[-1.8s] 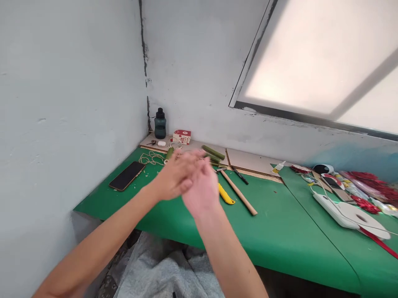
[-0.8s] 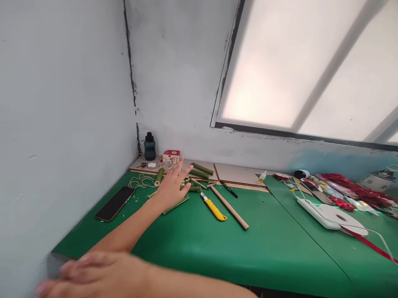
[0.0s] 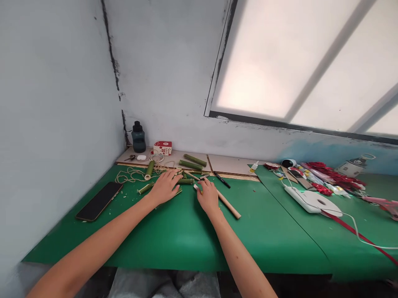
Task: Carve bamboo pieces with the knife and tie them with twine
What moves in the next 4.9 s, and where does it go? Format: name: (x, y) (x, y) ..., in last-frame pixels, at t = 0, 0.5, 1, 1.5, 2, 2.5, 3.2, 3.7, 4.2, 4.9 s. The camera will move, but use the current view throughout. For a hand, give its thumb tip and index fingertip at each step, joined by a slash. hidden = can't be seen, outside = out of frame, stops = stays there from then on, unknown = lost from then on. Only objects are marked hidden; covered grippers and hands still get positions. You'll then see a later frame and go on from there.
yellow utility knife: (199, 190) (197, 182) (192, 182) (192, 183) (192, 183) (190, 186) (190, 186) (186, 192) (188, 188) (186, 191)
green bamboo piece with black marking: (176, 195) (176, 195) (173, 197) (173, 198) (173, 199) (174, 202) (175, 201) (177, 201) (172, 201) (177, 209)
left hand: (178, 182)/(182, 176) (172, 184)/(174, 181) (175, 193)/(173, 190) (170, 191)/(171, 190) (170, 192)/(173, 193) (173, 196)/(174, 195) (172, 195)/(175, 195) (173, 194)/(176, 195) (172, 196)/(172, 191) (179, 209)/(180, 210)
right hand: (199, 188)/(198, 183) (197, 185)/(196, 183) (193, 185)/(190, 180) (195, 185)/(190, 180) (195, 185)/(190, 183) (191, 187)/(188, 186) (192, 186)/(189, 187) (189, 190)/(187, 194) (190, 188)/(190, 189) (187, 191)/(187, 190)

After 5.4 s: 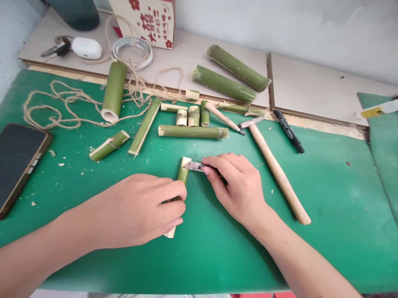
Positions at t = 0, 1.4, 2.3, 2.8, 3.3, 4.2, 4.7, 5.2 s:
yellow utility knife: (200, 167) (196, 179) (194, 179) (189, 192) (189, 187) (211, 158) (207, 163) (207, 166)
right hand: (205, 168)/(202, 165) (202, 176)/(199, 179) (200, 176)/(195, 177) (196, 187)/(192, 189) (197, 181)/(192, 182) (218, 158)/(213, 157) (215, 164)/(209, 162) (214, 167)/(209, 168)

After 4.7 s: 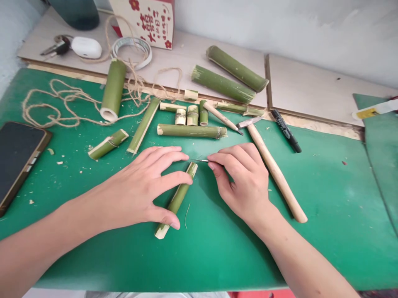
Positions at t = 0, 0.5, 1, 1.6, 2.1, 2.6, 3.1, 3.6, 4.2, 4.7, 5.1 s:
yellow utility knife: (205, 161) (206, 165) (205, 163) (202, 171) (201, 166) (201, 166) (196, 173) (201, 167) (201, 168) (210, 158) (223, 146)
green bamboo piece with black marking: (177, 200) (176, 200) (176, 200) (176, 201) (176, 202) (176, 203) (176, 202) (175, 203) (177, 201) (171, 183) (168, 154)
left hand: (180, 223)/(187, 183) (180, 223)/(186, 185) (178, 223)/(186, 186) (178, 221)/(185, 186) (178, 219)/(185, 189) (176, 215)/(186, 191) (178, 219)/(186, 191) (178, 219)/(185, 192) (181, 217)/(181, 206) (171, 189)/(174, 185) (164, 172)/(172, 161)
right hand: (214, 163)/(208, 161) (213, 166)/(208, 167) (214, 161)/(207, 163) (209, 167)/(203, 171) (209, 165)/(203, 168) (211, 164)/(204, 168) (206, 168)/(200, 172) (209, 167)/(202, 171) (208, 168)/(202, 172) (221, 156)/(214, 159) (230, 145)/(223, 144)

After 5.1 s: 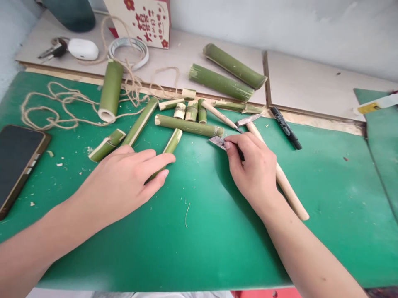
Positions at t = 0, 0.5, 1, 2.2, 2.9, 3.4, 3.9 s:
yellow utility knife: (222, 144) (245, 157) stops
green bamboo piece with black marking: (167, 153) (167, 132) outside (155, 174) (177, 204) (166, 196) (199, 170)
left hand: (162, 172)/(170, 161) (156, 158)/(173, 138) unknown
right hand: (228, 143)/(222, 142) (187, 181)/(179, 151) outside (182, 180)/(182, 160) (189, 183)/(178, 165) (173, 210)/(160, 179) (213, 144)/(201, 148)

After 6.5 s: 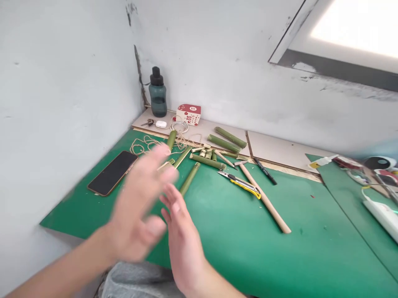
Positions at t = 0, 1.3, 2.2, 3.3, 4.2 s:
yellow utility knife: (241, 184) (241, 184) (232, 178) (240, 183) (238, 182)
smartphone with orange case: (113, 173) (120, 168) (119, 168) (122, 164) (117, 166)
left hand: (184, 249)/(209, 199) (132, 162)/(122, 145) (130, 164)/(121, 148) (131, 161)/(126, 148) (194, 177)/(192, 169)
right hand: (169, 213)/(160, 192) (240, 200)/(239, 190) (232, 166)/(228, 161) (229, 172)/(223, 168) (229, 173)/(225, 170)

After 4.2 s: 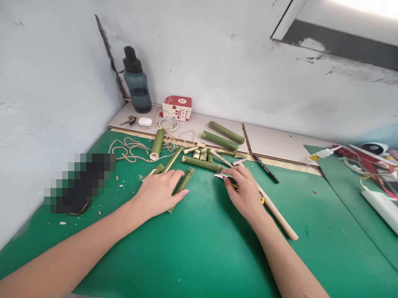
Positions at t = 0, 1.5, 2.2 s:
yellow utility knife: (236, 185) (227, 190) (219, 197)
green bamboo piece with black marking: (182, 185) (186, 199) (188, 202)
left hand: (186, 186)/(183, 175) (190, 188)/(188, 193) (198, 195)/(192, 197)
right hand: (227, 177)/(221, 174) (221, 188)/(224, 188) (211, 201)/(214, 198)

